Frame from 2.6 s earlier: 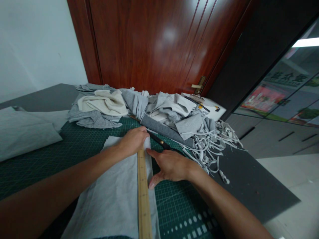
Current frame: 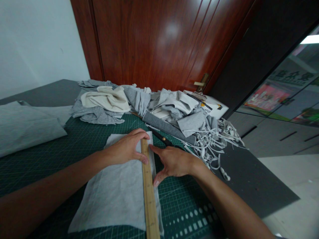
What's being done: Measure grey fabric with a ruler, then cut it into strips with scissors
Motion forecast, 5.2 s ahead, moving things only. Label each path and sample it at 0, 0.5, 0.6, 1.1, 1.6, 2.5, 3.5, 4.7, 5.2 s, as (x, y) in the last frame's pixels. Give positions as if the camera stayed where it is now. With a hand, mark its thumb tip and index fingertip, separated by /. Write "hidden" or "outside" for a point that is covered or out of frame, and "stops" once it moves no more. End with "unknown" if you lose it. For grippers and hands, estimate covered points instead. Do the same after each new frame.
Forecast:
left hand: (148, 162)/(150, 142) (147, 159)/(149, 144) (147, 159)/(148, 144) (148, 156)/(149, 142) (150, 155)/(152, 141) (150, 157)/(152, 139) (146, 164)/(151, 139) (148, 160)/(152, 141) (148, 158)/(152, 141)
right hand: (149, 190)/(149, 156) (149, 191)/(149, 153) (149, 191)/(149, 152) (150, 192)/(149, 155) (150, 191)/(149, 152) (150, 191)/(149, 147) (152, 192)/(149, 148) (153, 191)/(148, 145) (153, 192)/(149, 149)

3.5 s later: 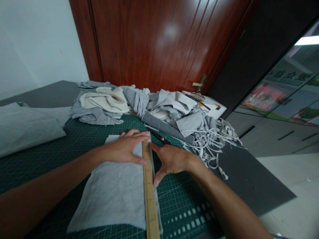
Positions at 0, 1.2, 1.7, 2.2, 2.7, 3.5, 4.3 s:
left hand: (145, 164)/(150, 139) (146, 160)/(151, 142) (146, 158)/(151, 141) (145, 155)/(152, 150) (149, 167)/(151, 147) (148, 147)/(149, 138) (147, 142)/(146, 132)

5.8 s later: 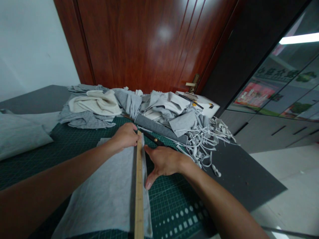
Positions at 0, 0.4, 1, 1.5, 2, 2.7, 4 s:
left hand: (139, 137)/(139, 132) (136, 142)/(140, 135) (139, 172)/(145, 144) (140, 172)/(145, 143) (141, 173)/(145, 143) (139, 174)/(144, 146) (140, 174)/(144, 147)
right hand: (143, 194)/(143, 154) (142, 195)/(143, 155) (143, 193)/(142, 151) (142, 194)/(143, 153) (144, 201)/(143, 156) (143, 201)/(143, 153) (155, 214)/(160, 215)

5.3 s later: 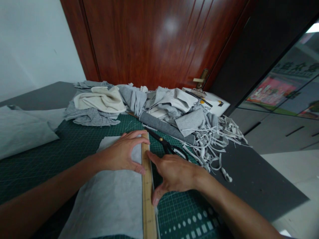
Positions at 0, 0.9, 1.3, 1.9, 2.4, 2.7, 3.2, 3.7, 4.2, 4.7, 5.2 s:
left hand: (145, 176)/(149, 146) (143, 172)/(148, 143) (144, 173)/(147, 143) (145, 174)/(148, 144) (145, 175)/(147, 145) (145, 175)/(148, 145) (145, 176)/(147, 145) (144, 174)/(148, 139) (142, 148)/(142, 138) (131, 136)/(127, 139) (130, 137)/(127, 139)
right hand: (148, 212)/(145, 158) (147, 211)/(148, 157) (148, 211)/(148, 158) (148, 211)/(148, 158) (147, 211)/(147, 159) (150, 212)/(148, 159) (146, 149)/(145, 142) (141, 161)/(143, 139) (140, 161)/(144, 142) (140, 163)/(144, 142) (141, 163)/(139, 140)

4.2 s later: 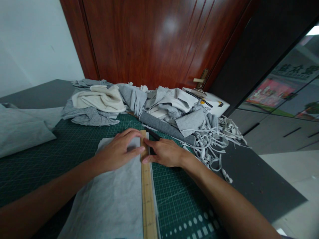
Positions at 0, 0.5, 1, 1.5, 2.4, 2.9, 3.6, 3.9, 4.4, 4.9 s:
left hand: (142, 148)/(142, 138) (131, 136)/(127, 139) (130, 137)/(127, 139) (128, 137)/(126, 139) (137, 143)/(145, 136) (137, 143)/(147, 136) (139, 145)/(148, 143) (143, 149)/(149, 143) (147, 152)/(148, 142) (148, 162)/(148, 139)
right hand: (140, 161)/(144, 142) (140, 163)/(144, 142) (141, 164)/(139, 140) (141, 164)/(138, 142) (141, 164)/(139, 144) (142, 164)/(140, 144) (142, 164)/(140, 145) (142, 163)/(140, 145) (140, 162)/(149, 146) (155, 152)/(151, 150)

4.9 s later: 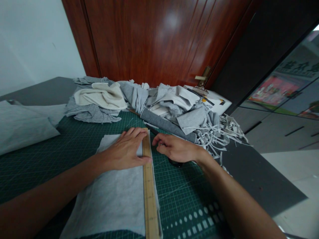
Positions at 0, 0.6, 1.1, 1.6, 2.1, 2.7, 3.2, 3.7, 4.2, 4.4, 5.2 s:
blue tailor's chalk: hidden (156, 200) (161, 212) (159, 214) (159, 220) (158, 214) (160, 214) (158, 207) (158, 198) (158, 205) (155, 180)
left hand: (149, 158)/(149, 136) (149, 169)/(149, 134) (151, 171)/(150, 134) (149, 171)/(151, 134) (150, 170)/(151, 134) (148, 170)/(150, 134) (150, 171)/(150, 134) (148, 170)/(149, 134) (150, 176)/(149, 134) (149, 171)/(150, 134) (150, 180)/(150, 134)
right hand: (156, 149)/(152, 147) (159, 211)/(157, 206) outside/(158, 213) outside/(157, 214) outside/(156, 219) outside/(160, 211) outside/(161, 213) outside/(160, 208) (166, 225)/(161, 195) outside/(160, 206) (154, 194)/(155, 180)

